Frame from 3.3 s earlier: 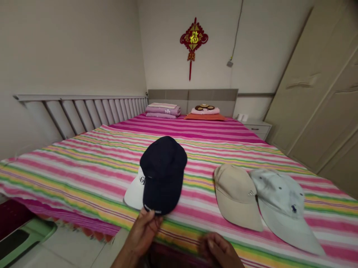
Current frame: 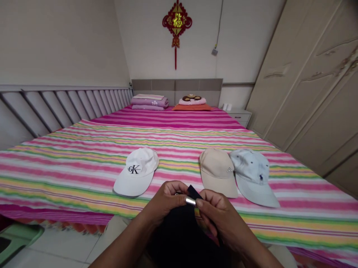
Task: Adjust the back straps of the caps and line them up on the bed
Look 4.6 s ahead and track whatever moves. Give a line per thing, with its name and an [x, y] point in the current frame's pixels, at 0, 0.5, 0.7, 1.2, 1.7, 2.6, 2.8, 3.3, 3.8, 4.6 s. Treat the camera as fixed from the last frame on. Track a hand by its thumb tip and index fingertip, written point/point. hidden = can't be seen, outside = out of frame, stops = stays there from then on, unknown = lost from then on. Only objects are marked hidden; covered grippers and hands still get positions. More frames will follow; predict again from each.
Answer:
navy cap: [183, 237] [185, 238] [183, 238] [183, 238] [182, 239] [183, 243] [182, 243] [183, 243] [184, 245] [182, 248]
left hand: [192, 198]/[191, 194] [192, 202]/[194, 193] [185, 190]/[189, 188] [185, 191]/[190, 190] [187, 197]/[189, 192] [190, 208]/[193, 199] [189, 207]/[191, 199] [186, 205]/[188, 197] [188, 209]/[190, 201] [186, 213]/[189, 203]
right hand: [196, 197]/[202, 210] [200, 188]/[203, 204] [203, 191]/[203, 206] [198, 196]/[201, 212] [195, 198]/[199, 211] [192, 201]/[197, 213] [193, 201]/[196, 208] [197, 196]/[195, 202] [193, 205]/[198, 212] [188, 201]/[194, 211]

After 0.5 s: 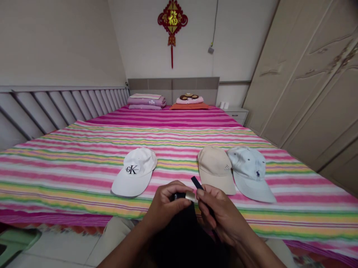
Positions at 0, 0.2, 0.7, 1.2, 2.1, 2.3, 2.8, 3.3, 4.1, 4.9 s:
navy cap: [183, 237] [182, 236] [181, 236] [180, 238] [182, 242] [181, 242] [181, 241] [182, 243] [181, 246] [182, 248]
left hand: [190, 200]/[192, 192] [183, 189]/[187, 187] [183, 190]/[188, 188] [185, 195]/[187, 191] [188, 206]/[191, 197] [187, 205]/[189, 197] [184, 203]/[186, 196] [186, 208]/[188, 199] [184, 212]/[187, 201] [189, 219]/[191, 202]
right hand: [198, 187]/[201, 202] [201, 189]/[201, 204] [196, 195]/[199, 210] [193, 196]/[197, 209] [190, 200]/[195, 211] [191, 200]/[195, 207] [195, 195]/[193, 201] [191, 203]/[196, 210] [186, 200]/[192, 209] [184, 205]/[191, 214]

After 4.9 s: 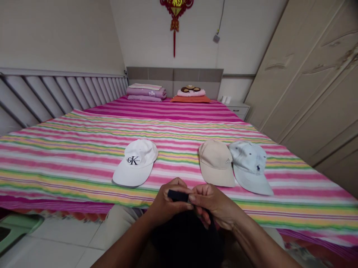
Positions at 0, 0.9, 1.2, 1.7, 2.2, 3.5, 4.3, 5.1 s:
navy cap: [186, 235] [188, 235] [187, 228] [192, 220] [188, 212] [185, 196] [180, 191] [184, 149]
left hand: [193, 208]/[194, 192] [188, 199]/[186, 200] [176, 184]/[176, 188] [162, 192]/[175, 198] [161, 182]/[165, 188] [168, 184]/[168, 182] [163, 181]/[167, 181] [172, 142]/[175, 140]
right hand: [188, 195]/[195, 203] [195, 192]/[194, 203] [210, 208]/[203, 209] [221, 185]/[214, 185] [217, 183]/[206, 191] [209, 169]/[199, 176] [214, 183]/[197, 187] [194, 161]/[195, 165]

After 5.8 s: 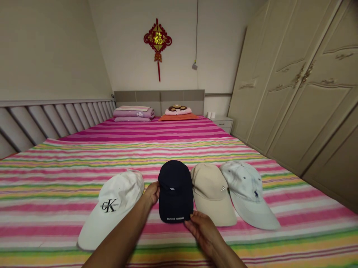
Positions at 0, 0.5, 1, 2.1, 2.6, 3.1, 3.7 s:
left hand: [163, 179]/[166, 180] [160, 189]/[160, 188] [172, 223]/[158, 200] stops
right hand: [188, 213]/[190, 212] [195, 228]/[199, 226] [216, 219]/[216, 230] [220, 217]/[222, 225] [248, 220]/[249, 225] [251, 223]/[250, 226] [252, 222]/[255, 228]

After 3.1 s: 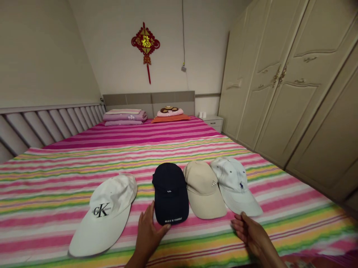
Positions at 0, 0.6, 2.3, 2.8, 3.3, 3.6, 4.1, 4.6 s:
white CK cap: [105, 212] [105, 212] [110, 213] [114, 200] [134, 189] [173, 225] [181, 239] [180, 243]
left hand: [165, 222]/[153, 202] [165, 222]/[154, 202] [69, 261]/[72, 259] [89, 228]/[87, 229] [115, 255]/[116, 236] outside/[157, 267] [140, 245]/[153, 238] [124, 234]/[161, 206]

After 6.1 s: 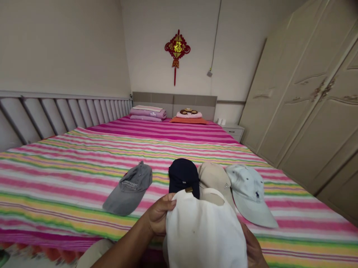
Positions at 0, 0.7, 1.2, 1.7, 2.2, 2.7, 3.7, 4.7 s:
white CK cap: [205, 231] [185, 244] [182, 254] [182, 260] [183, 263] [182, 266] [183, 267] outside
left hand: [177, 203]/[185, 202] [177, 211]/[176, 211] [179, 214]/[179, 215] [179, 217]/[180, 219] [184, 220]/[183, 223] [188, 223]/[183, 228] [189, 224]/[185, 229] [189, 236]/[186, 222]
right hand: [236, 221]/[225, 218] [222, 222]/[218, 227] [205, 214]/[209, 229] [203, 222]/[210, 236] [199, 223]/[202, 236] [199, 224]/[202, 236] [199, 227]/[200, 234] [195, 220]/[200, 229]

